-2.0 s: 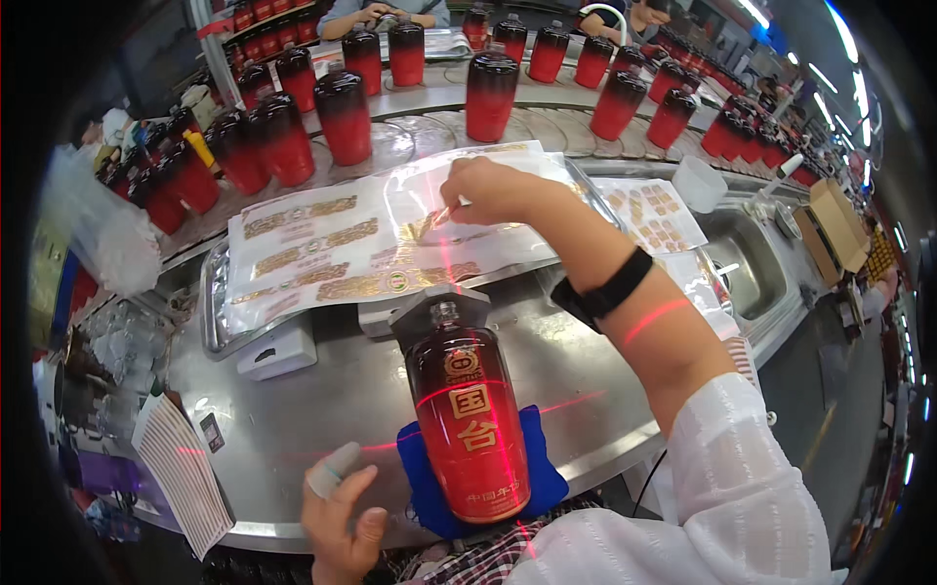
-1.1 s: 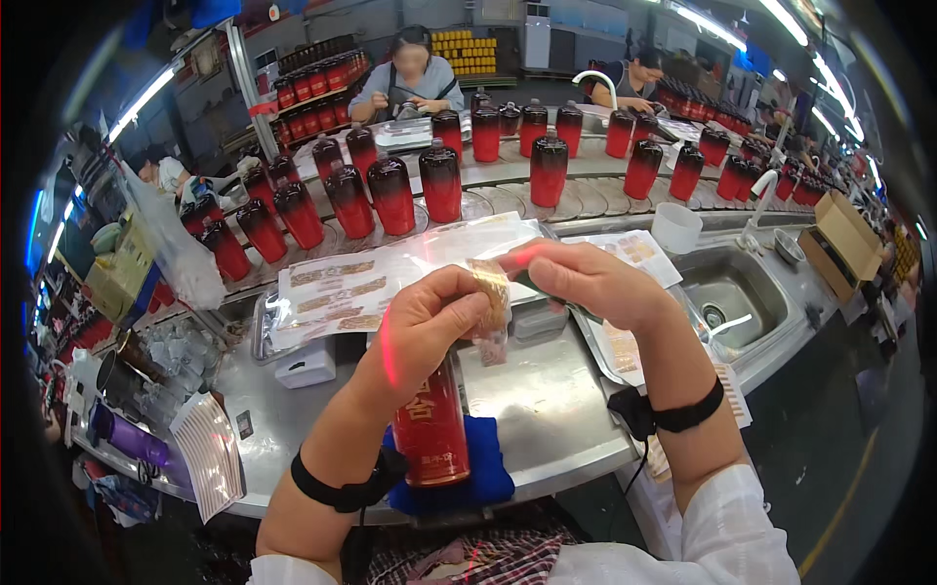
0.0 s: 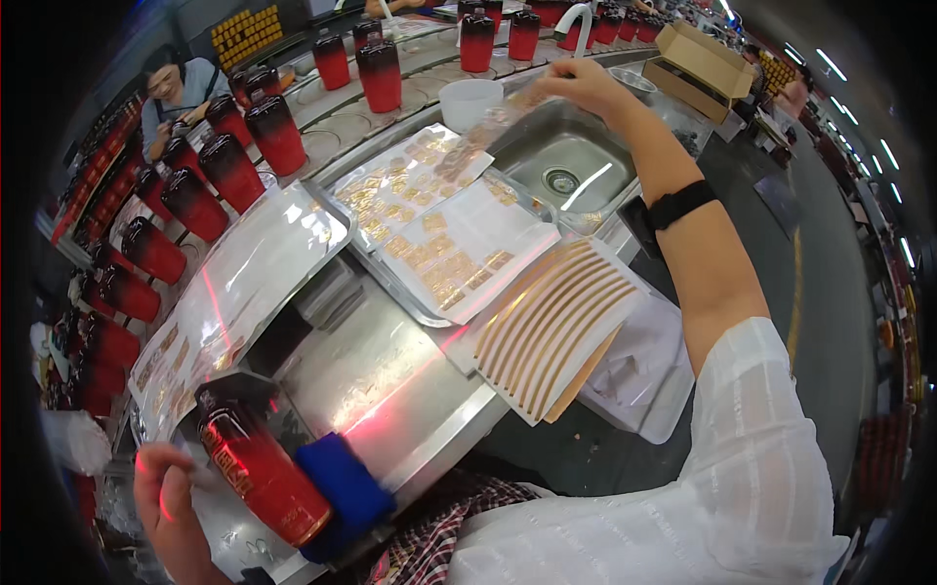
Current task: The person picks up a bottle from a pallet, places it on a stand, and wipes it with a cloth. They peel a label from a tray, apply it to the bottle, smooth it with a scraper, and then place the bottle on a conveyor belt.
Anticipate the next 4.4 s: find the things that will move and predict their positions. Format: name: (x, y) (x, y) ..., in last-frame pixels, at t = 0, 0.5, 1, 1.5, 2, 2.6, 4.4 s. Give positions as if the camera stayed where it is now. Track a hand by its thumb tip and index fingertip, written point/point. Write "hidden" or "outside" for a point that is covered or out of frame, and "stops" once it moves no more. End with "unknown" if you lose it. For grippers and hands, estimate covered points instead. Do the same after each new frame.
gold strip label with round emblem: (488, 129) hidden hidden hidden (443, 174) (219, 489) (288, 484)
left hand: (177, 469)/(183, 466) (186, 527)/(192, 521) (200, 537)/(207, 538) (221, 522)/(225, 515) (220, 494)/(222, 480) (211, 475)/(219, 463) (258, 497)/(264, 502)
right hand: (532, 92)/(540, 97) (590, 186)/(595, 179) (590, 203)/(595, 194) (586, 169)/(591, 163) (440, 126)/(452, 109) (218, 470)/(218, 452) (338, 445)/(348, 440)

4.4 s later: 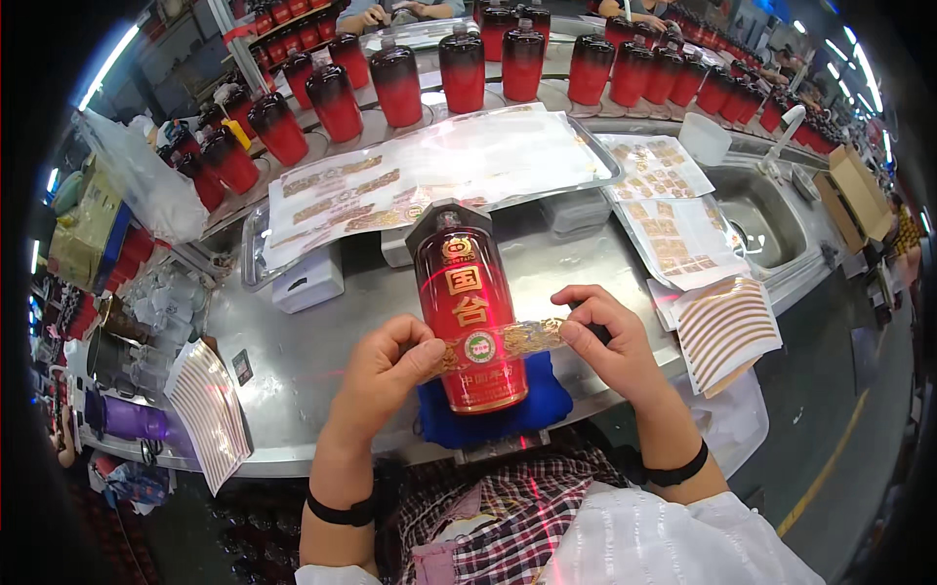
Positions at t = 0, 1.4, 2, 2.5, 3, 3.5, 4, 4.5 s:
gold strip label with round emblem: (482, 347) (483, 348) (481, 347) (481, 348) (482, 348) (499, 342) stops
dark green scraper: hidden hidden (535, 336) (562, 328) (565, 333) hidden hidden hidden
left hand: (440, 344)/(435, 354) (445, 347)/(433, 357) (462, 350)/(422, 303) (466, 347)/(422, 302) (469, 366)/(415, 307) (484, 411)/(410, 328) (438, 345)/(421, 303) (509, 409)/(435, 345)
right hand: (562, 331)/(569, 333) (561, 335)/(557, 296) (516, 387)/(507, 334) (542, 338)/(544, 297) (556, 325)/(558, 305) (527, 394)/(511, 337) unknown

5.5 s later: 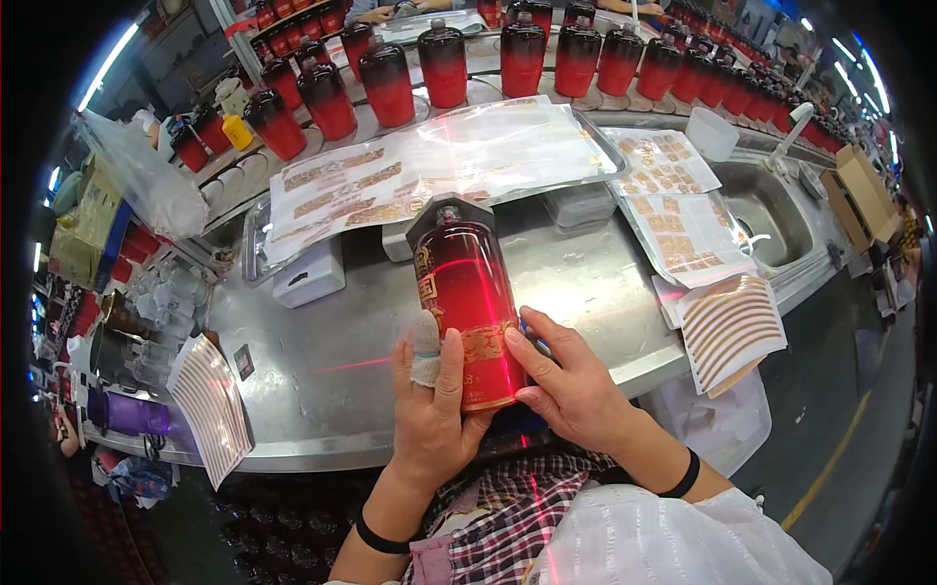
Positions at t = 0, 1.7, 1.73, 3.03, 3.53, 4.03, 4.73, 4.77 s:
dark green scraper: hidden (540, 349) (543, 350) (550, 340) (543, 306) (534, 394) (535, 318) (517, 319)
left hand: (502, 401)/(446, 329) (493, 407)/(427, 330) (493, 407)/(427, 330) (495, 403)/(480, 348) (503, 404)/(509, 344) (475, 404)/(429, 347) (485, 401)/(441, 347) (483, 401)/(442, 348)
right hand: (516, 393)/(509, 332) (544, 325)/(536, 306) (545, 326)/(538, 306) (551, 317)/(549, 308) (543, 318)/(547, 293) (546, 409)/(534, 388) (543, 333)/(538, 305) (541, 347)/(534, 322)

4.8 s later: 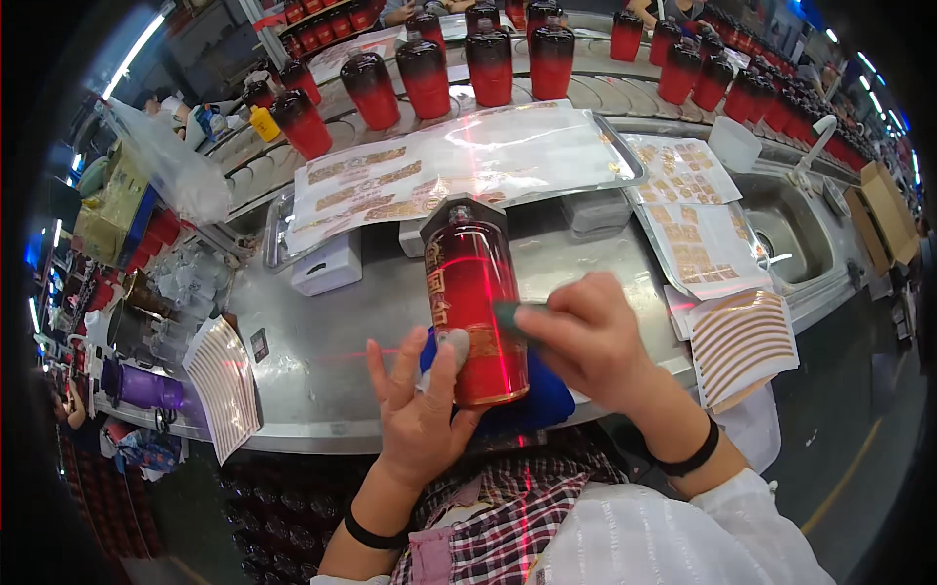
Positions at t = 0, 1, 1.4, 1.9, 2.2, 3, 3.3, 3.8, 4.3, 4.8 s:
dark green scraper: (515, 319) (492, 379) (491, 388) (531, 351) (528, 344) (504, 349) (480, 408) (494, 406) (532, 352) (547, 339)
left hand: (480, 398)/(441, 343) (488, 397)/(430, 340) (487, 396)/(436, 340) (502, 411)/(477, 360) (534, 408)/(484, 329) (489, 401)/(416, 329) (490, 395)/(417, 324) (497, 397)/(426, 318) (482, 392)/(421, 311) (474, 360)/(424, 301)
right hand: (538, 348)/(530, 322) (522, 403)/(501, 385) (523, 408)/(491, 391) (530, 333)/(533, 322) (530, 323)/(530, 318) (517, 364)/(505, 337) (511, 425)/(481, 402) (501, 429)/(474, 408) (527, 361)/(529, 335) (543, 321)/(547, 315)

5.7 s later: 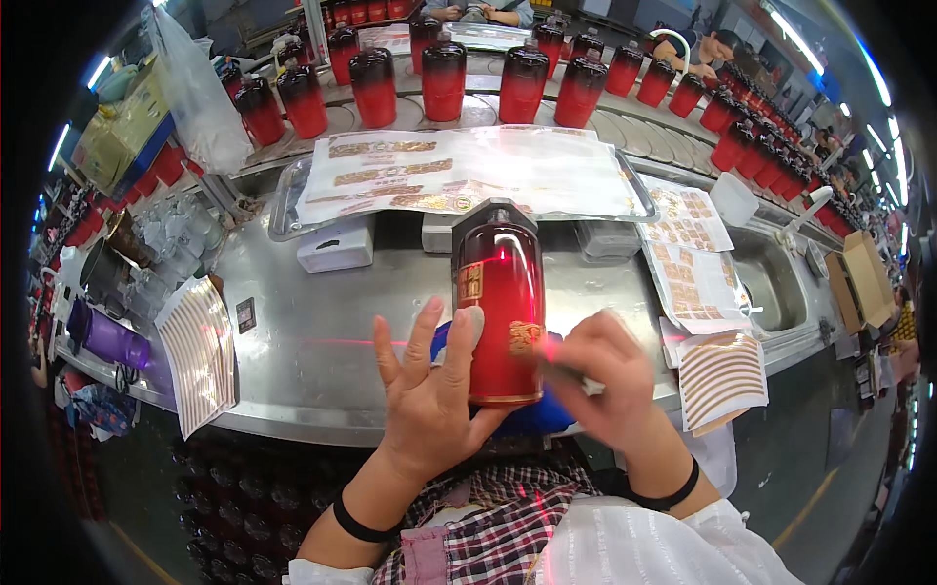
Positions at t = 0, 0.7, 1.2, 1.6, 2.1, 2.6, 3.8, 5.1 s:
red and black bottle with gold lettering: (499, 310) (498, 315) (496, 314) (501, 313) (464, 369) outside outside outside
gold strip label with round emblem: (527, 338) (485, 343) (456, 345) (474, 340) hidden hidden hidden hidden
dark green scraper: (553, 358) (542, 351) (577, 359) (593, 376) (577, 417) (440, 411) hidden hidden
left hand: (508, 396)/(457, 313) (498, 404)/(445, 328) (489, 423)/(509, 405) (473, 217)/(488, 218) (352, 244)/(393, 212) unknown
right hand: (537, 386)/(534, 352) (548, 350)/(549, 325) (579, 355)/(582, 342) (574, 394)/(589, 338) (528, 426)/(573, 364) (424, 436)/(390, 394) (428, 372)/(410, 363) (463, 379)/(447, 366)

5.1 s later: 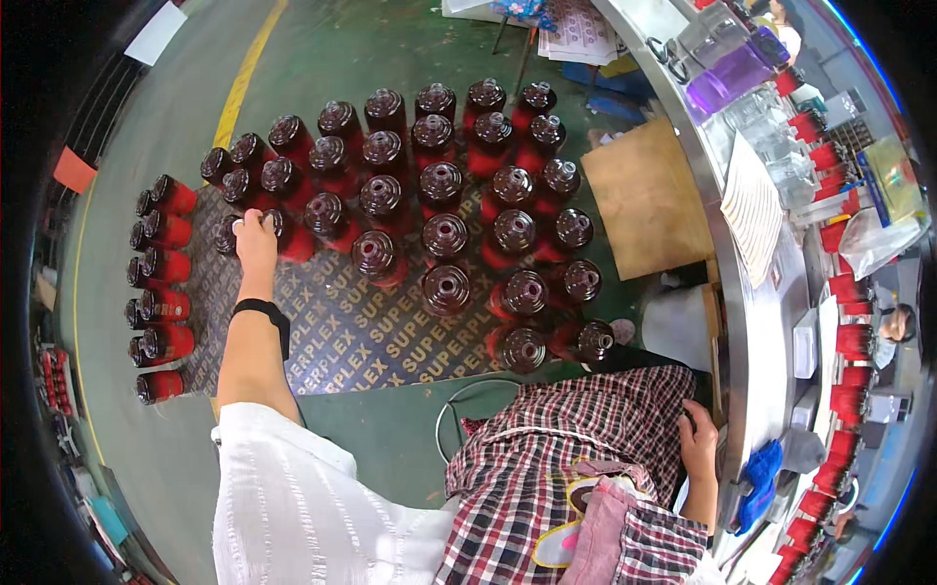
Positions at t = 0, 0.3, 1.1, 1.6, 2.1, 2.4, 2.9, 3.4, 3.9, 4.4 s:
plain red and black bottle: hidden hidden (847, 379) (847, 379) (843, 371) (858, 432) (762, 441) (757, 437) (752, 431) (741, 420)
left hand: (267, 219)/(257, 215) (277, 221)/(256, 202) (729, 297)/(733, 290) (710, 374)/(710, 372) (718, 361)/(717, 360) (745, 380)/(758, 361) (778, 417)/(767, 429) (773, 417)/(768, 399) (772, 419)/(766, 391) (770, 413)/(758, 382)
right hand: (685, 420)/(687, 404) (675, 424)/(679, 409) (716, 498)/(726, 480) (849, 368)/(861, 353) (854, 367)/(856, 372) (876, 436)/(876, 437) (785, 437)/(782, 422) (757, 482)/(766, 470) (738, 540)/(745, 520) (749, 546)/(752, 538)

